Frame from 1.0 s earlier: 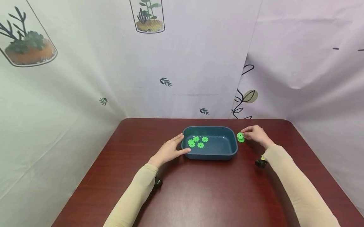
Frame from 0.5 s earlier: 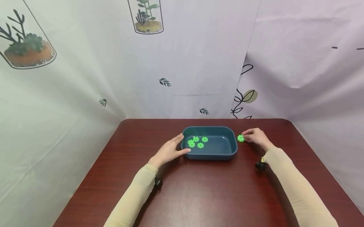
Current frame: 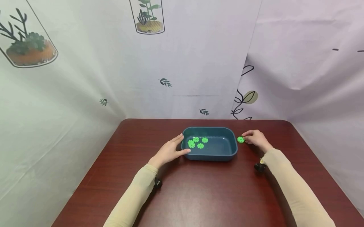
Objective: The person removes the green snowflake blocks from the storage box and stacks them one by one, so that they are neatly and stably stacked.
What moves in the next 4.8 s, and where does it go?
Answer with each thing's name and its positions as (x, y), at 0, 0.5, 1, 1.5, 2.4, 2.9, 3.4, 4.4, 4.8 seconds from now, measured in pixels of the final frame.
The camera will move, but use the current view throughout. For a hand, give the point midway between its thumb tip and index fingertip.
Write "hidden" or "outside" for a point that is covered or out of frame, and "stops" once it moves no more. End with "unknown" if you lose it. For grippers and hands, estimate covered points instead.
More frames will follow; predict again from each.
green snowflake block: (200, 146) (200, 146) (200, 146) (200, 146) (200, 146) (200, 146) (200, 146) (202, 149) (200, 136)
right hand: (243, 138) (242, 138) (243, 138) (237, 126) (205, 132) (199, 143) (198, 147) (200, 149) (199, 136)

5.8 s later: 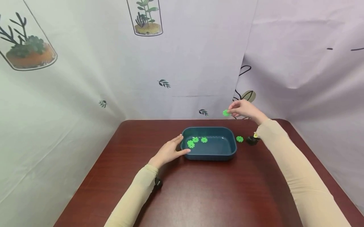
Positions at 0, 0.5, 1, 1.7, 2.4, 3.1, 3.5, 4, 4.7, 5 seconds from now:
green snowflake block: (226, 113) (242, 116) (240, 130) (239, 137) stops
right hand: (227, 112) (243, 115) (244, 130) (242, 137) (242, 138) (241, 137) (241, 138) (241, 137) (232, 123) (220, 124)

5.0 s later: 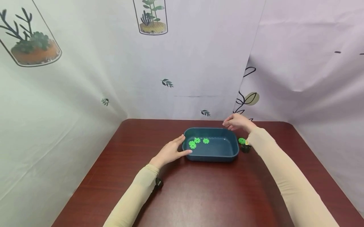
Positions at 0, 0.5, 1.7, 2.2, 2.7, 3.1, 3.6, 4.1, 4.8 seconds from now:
green snowflake block: (206, 141) (206, 141) (204, 143) (203, 145) (204, 147) (205, 146) (207, 141) (209, 134) (231, 125)
right hand: (223, 125) (209, 130) (200, 141) (200, 146) (202, 149) (204, 149) (206, 141) (208, 133) (230, 123)

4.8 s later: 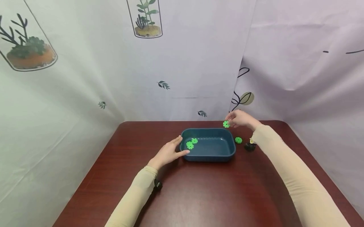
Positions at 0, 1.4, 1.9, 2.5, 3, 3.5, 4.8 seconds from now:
green snowflake block: (226, 124) (239, 137) stops
right hand: (226, 123) (241, 136) (240, 138) (240, 138) (239, 138) (236, 141) (237, 142)

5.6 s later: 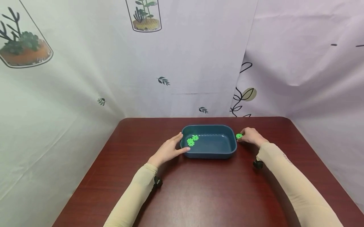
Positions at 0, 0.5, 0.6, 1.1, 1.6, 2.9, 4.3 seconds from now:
right hand: (239, 139) (237, 126) (234, 124) (211, 123) (196, 133) (185, 144) (188, 141)

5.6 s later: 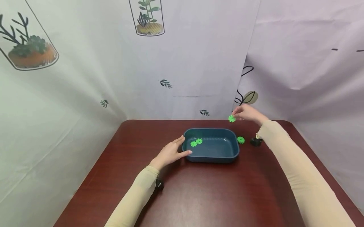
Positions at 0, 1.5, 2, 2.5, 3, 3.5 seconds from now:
green snowflake block: (232, 119) (241, 138) stops
right hand: (232, 116) (243, 137) (244, 137) (244, 139) (240, 140) (237, 141)

